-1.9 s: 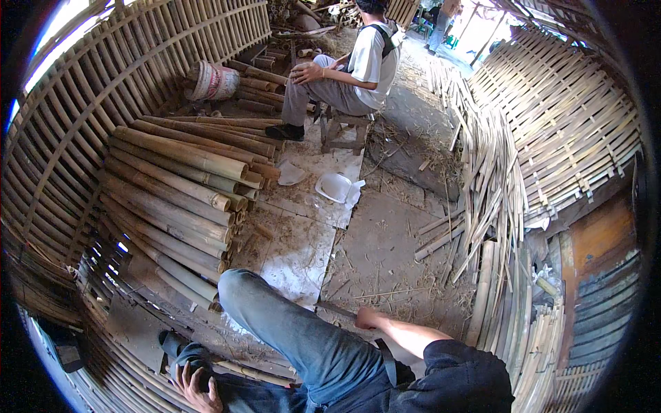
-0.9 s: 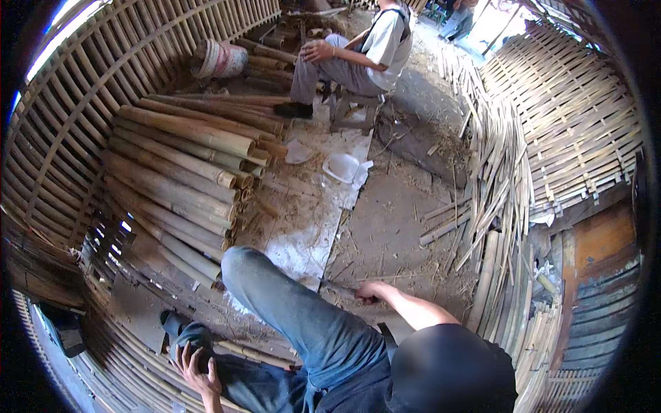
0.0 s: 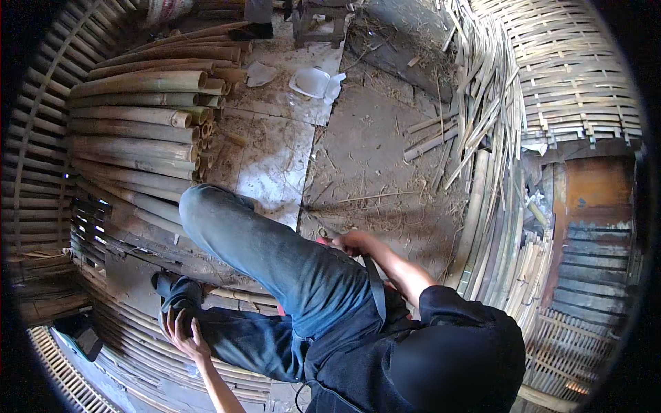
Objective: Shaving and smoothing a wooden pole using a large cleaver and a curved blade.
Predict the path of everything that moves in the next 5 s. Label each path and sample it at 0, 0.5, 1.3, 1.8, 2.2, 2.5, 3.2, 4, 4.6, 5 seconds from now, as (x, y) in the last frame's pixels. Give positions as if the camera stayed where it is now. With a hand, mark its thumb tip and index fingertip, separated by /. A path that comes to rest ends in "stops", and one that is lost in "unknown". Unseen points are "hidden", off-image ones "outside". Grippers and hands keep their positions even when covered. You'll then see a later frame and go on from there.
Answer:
large cleaver: (326, 230) (327, 229) (314, 204) (295, 210) (254, 210) (252, 217) (272, 216) (292, 216) (270, 206) (265, 149)
wide bamboo slat: (432, 142) (432, 142) (432, 142) (432, 142) (432, 142) (441, 144) (432, 146) (440, 171) (451, 213) (472, 133)
left hand: (192, 320)/(182, 313) (190, 310)/(176, 305) (315, 298)/(274, 282) (282, 240)/(276, 217) (269, 202)/(267, 207) (265, 221)/(262, 225) (272, 240)/(271, 240) (299, 241)/(296, 238) (252, 194)/(255, 203) (282, 149)/(280, 153)
right hand: (333, 242)/(339, 248) (340, 252)/(345, 253) (362, 278)/(352, 236) (334, 229)/(330, 208) (407, 149)/(421, 153) (409, 129)/(425, 145) (417, 148)/(424, 157) (414, 197)/(420, 202) (422, 286)/(426, 286) (446, 204)/(445, 207)

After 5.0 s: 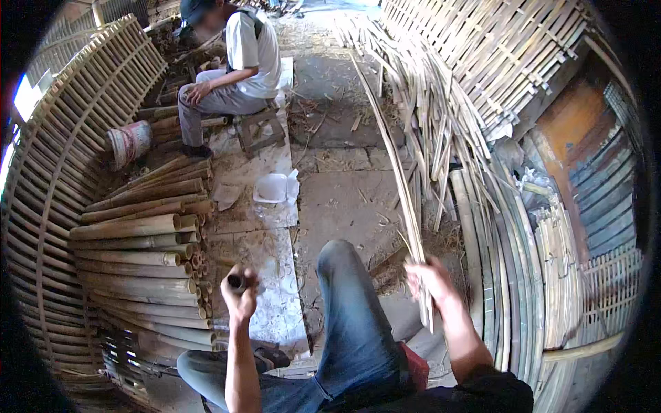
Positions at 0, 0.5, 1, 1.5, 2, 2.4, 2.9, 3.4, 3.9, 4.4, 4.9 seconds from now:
large cleaver: (234, 279) (281, 220) (298, 173) (351, 105) (393, 65) (420, 65) (401, 80) (393, 101) (393, 117) (383, 102) (385, 105)
wide bamboo slat: (403, 191) (316, 182) (365, 140) (405, 94) (432, 58) (446, 64) (423, 70) (390, 70) (395, 86) (410, 61) (404, 94)
narrow bamboo slat: hidden (307, 186) (325, 137) (367, 101) (408, 69) (416, 64) (400, 69) (384, 74) (388, 88) (404, 64) (396, 91)
red plastic stool: (413, 367) (391, 384) (364, 401) outside (361, 339) (314, 304) (318, 240) (374, 150) stops
left hand: (248, 274)/(247, 279) (306, 224)/(303, 229) (314, 182)/(307, 182) (370, 124)/(362, 127) (409, 77)/(402, 82) (424, 69)/(420, 73) (410, 79)/(407, 87) (399, 100)/(395, 103) (398, 118)/(396, 117) (389, 104)/(387, 104) (391, 105)/(389, 107)
right hand: (403, 267)/(405, 269) (272, 273)/(285, 272) (364, 354)/(371, 344) (344, 384)/(348, 380) (357, 284)/(356, 286) (331, 236)/(331, 241) (432, 215)/(433, 219) (419, 114)/(420, 118) (397, 115)/(399, 115) (408, 80)/(414, 84) (402, 113)/(410, 118)

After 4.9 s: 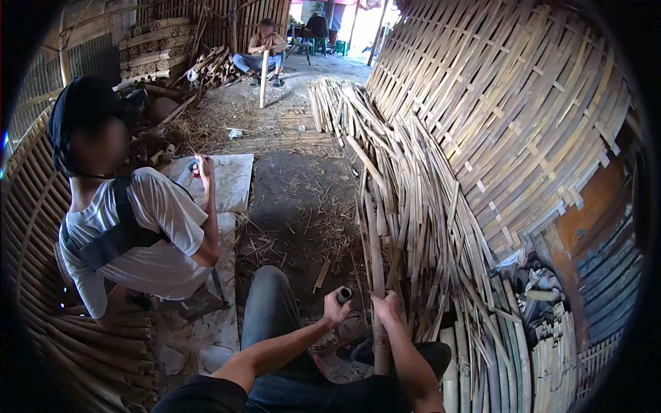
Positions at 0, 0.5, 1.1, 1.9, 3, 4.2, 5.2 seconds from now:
large cleaver: (344, 295) (333, 279) (345, 326) hidden (348, 342) (410, 342) (367, 328)
wide bamboo slat: (377, 263) (369, 270) (350, 306) (353, 314) (358, 211) (306, 306) (296, 299)
narrow bamboo slat: (366, 253) (344, 258) stops
left hand: (353, 297)/(349, 297) (340, 277)/(338, 281) (359, 335)/(354, 311) (358, 325)/(349, 301) (370, 215)/(378, 204) (286, 320)/(297, 298) (252, 311)/(253, 282)
right hand: (371, 294)/(383, 294) (357, 289)/(351, 291) (357, 323)/(348, 314) (328, 325)/(318, 324) (353, 331)/(356, 332) (371, 379)/(377, 381) (350, 376)/(352, 374)

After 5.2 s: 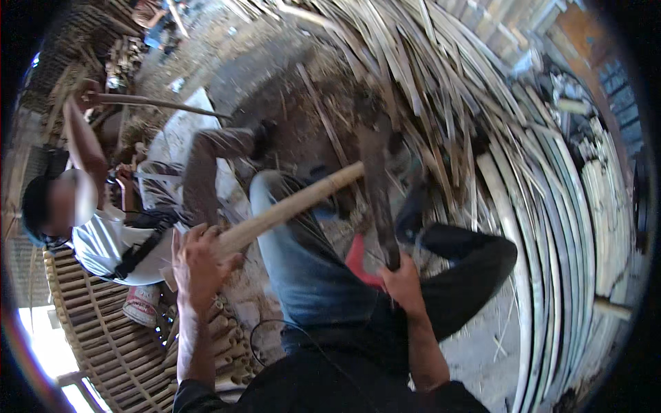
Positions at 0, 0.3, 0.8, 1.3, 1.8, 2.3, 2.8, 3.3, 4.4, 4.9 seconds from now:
large cleaver: (380, 201) (339, 191) (332, 209) (351, 191) (375, 185) (357, 176) (348, 171) (352, 173) (328, 180) (476, 194)
wide bamboo slat: (274, 215) (310, 206) (294, 215) (312, 209) (325, 202) (319, 205) (319, 207) (320, 209) (308, 221) (347, 198)
left hand: (237, 255)/(220, 228) (266, 253)/(250, 233) (242, 266)/(232, 231) (249, 263)/(236, 233) (269, 252)/(255, 227) (267, 252)/(254, 230) (263, 250)/(252, 230) (263, 249)/(250, 233) (271, 249)/(256, 231) (246, 253)/(236, 241)
right hand: (381, 268)/(385, 263) (364, 246)/(368, 242) (357, 252)/(369, 248) (363, 226)/(374, 214) (374, 202)/(386, 204) (364, 203)/(378, 206) (359, 198)/(368, 198) (364, 202)/(372, 205) (344, 216)/(351, 218) (467, 262)/(469, 260)

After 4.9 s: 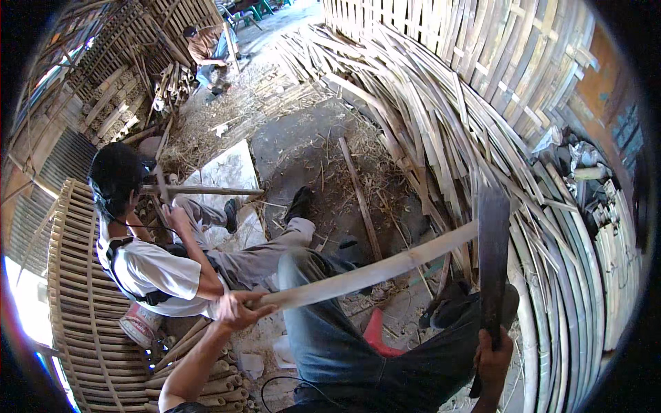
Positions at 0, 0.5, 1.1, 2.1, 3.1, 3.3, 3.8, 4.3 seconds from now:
large cleaver: (493, 274) (439, 315) (439, 295) (449, 290) (427, 276) (501, 277) (464, 277) (477, 281)
wide bamboo slat: (377, 273) (401, 305) (407, 302) (407, 306) (402, 285) (427, 287) (425, 303) (428, 310)
left hand: (274, 309)/(264, 296) (299, 329)/(287, 315) (304, 327)/(289, 311) (302, 331)/(285, 318) (300, 327)/(278, 315) (300, 328)/(280, 314) stops
right hand: (480, 333)/(481, 332) (440, 356)/(456, 358) (438, 316)/(464, 300) (443, 308)/(455, 302) (424, 300)/(436, 296) (481, 297)/(496, 285) (454, 300)/(480, 276) (461, 304)/(486, 279)

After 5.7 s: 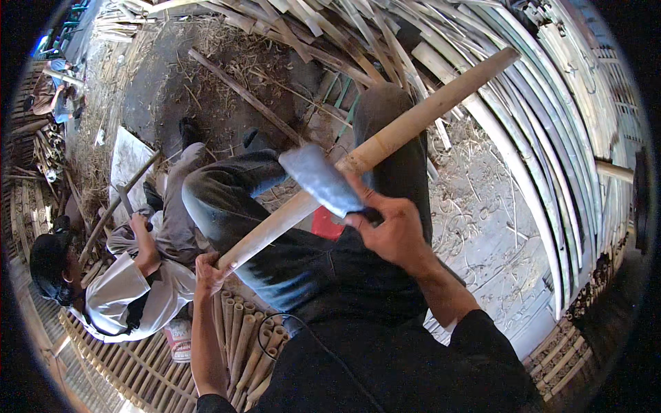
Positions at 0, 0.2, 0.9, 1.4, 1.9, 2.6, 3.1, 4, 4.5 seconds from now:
large cleaver: (328, 186) (400, 128) (357, 157) (408, 121) (374, 153) (410, 115) (388, 118) (433, 76) (466, 68)
wide bamboo slat: (358, 161) (359, 159) (360, 166) (367, 161) (361, 166) (367, 162) (349, 167) (320, 180) (325, 181)
left hand: (237, 262)/(219, 263) (237, 261)/(220, 261) (246, 261)/(222, 260) (252, 259)/(226, 268) (252, 260)/(226, 268) (253, 263)/(227, 270) (217, 278)/(194, 269) (201, 299)/(183, 296) (204, 299)/(191, 294)
right hand: (358, 216)/(361, 176) (395, 173)/(413, 131) (374, 197)/(386, 155) (399, 164)/(422, 121) (385, 188)/(403, 143) (403, 159)/(424, 115) (392, 160)/(411, 119) (441, 112)/(457, 73) (464, 97)/(485, 64)

